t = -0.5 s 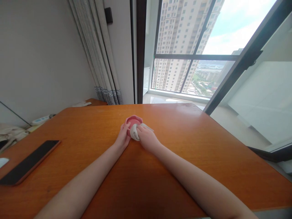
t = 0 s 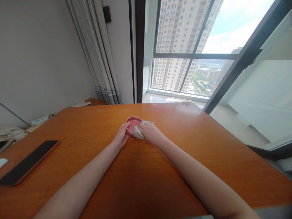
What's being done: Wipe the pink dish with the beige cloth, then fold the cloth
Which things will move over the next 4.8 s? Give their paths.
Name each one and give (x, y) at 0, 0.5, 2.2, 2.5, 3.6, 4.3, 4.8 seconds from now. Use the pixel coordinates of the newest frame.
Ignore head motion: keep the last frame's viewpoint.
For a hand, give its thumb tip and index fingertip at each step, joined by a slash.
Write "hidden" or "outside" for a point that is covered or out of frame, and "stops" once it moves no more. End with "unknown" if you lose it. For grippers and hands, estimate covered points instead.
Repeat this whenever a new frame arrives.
pink dish: (134, 125) (133, 125) (133, 124) (141, 125) (136, 127) stops
beige cloth: (140, 131) (138, 133) (146, 123) (152, 122) (148, 126) stops
right hand: (140, 133)/(140, 134) (138, 134)/(138, 136) (142, 121)/(137, 125) (145, 122)/(142, 124) (142, 124)/(138, 131) (146, 124)/(142, 128) (142, 126)/(143, 132)

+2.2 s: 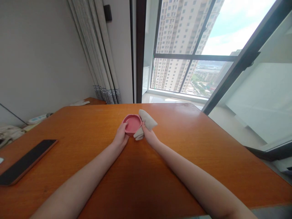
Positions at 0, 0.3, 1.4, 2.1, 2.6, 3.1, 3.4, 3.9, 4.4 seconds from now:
pink dish: (132, 124) (140, 125) (135, 127) (138, 127) (136, 126) (134, 126) (132, 126) (134, 127) (138, 127)
beige cloth: (146, 123) (151, 122) (148, 126) (150, 124) (148, 124) (147, 125) (146, 124) (147, 123) (149, 122)
left hand: (129, 122)/(130, 120) (135, 125)/(133, 120) (130, 123)/(130, 118) (132, 124)/(132, 122) (131, 125)/(133, 121) (130, 124)/(131, 122) (129, 124)/(130, 121) (130, 124)/(132, 122) (134, 124)/(135, 121)
right hand: (141, 121)/(137, 125) (145, 122)/(141, 124) (141, 125)/(137, 131) (145, 124)/(142, 128) (142, 126)/(142, 133) (139, 127)/(140, 134) (140, 125)/(139, 135) (142, 123)/(141, 134) (145, 121)/(142, 128)

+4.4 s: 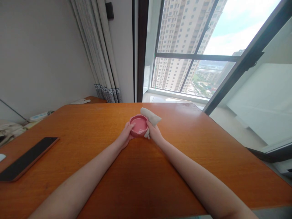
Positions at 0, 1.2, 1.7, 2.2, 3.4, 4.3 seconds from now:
left hand: (135, 122)/(136, 120) (132, 121)/(134, 119) (131, 121)/(132, 120) (132, 123)/(132, 122) stops

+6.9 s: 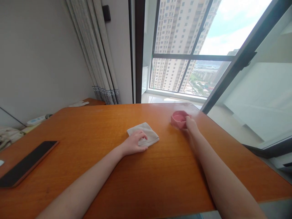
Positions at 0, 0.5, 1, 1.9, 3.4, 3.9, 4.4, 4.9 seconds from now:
beige cloth: (144, 134) (145, 135) (144, 136) (138, 131) (142, 129) (142, 131) (140, 134) (140, 129)
left hand: (147, 148)/(148, 142) (143, 140)/(145, 140) (147, 143)/(146, 144) (128, 121)/(127, 119) (121, 129)/(125, 129) (137, 130)/(136, 124) (130, 130)/(128, 124) (123, 128)/(121, 129)

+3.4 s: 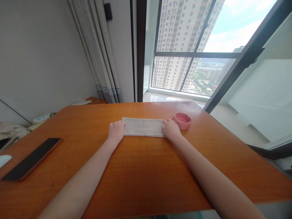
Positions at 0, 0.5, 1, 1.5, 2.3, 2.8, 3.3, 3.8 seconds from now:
beige cloth: (143, 127) (143, 129) (141, 132) (141, 128) (140, 131) (142, 132) (144, 137) (175, 148)
left hand: (122, 127)/(126, 127) (138, 128)/(137, 122) (131, 128)/(129, 122) (124, 126)/(122, 127) (145, 135)/(148, 131) (137, 127)/(139, 121) (141, 133)/(139, 125) (137, 130)/(135, 124)
right hand: (162, 127)/(162, 123) (152, 132)/(152, 124) (150, 130)/(155, 123) (155, 128)/(157, 122) (148, 133)/(148, 125) (156, 124)/(152, 119) (143, 135)/(145, 127) (175, 145)/(172, 135)

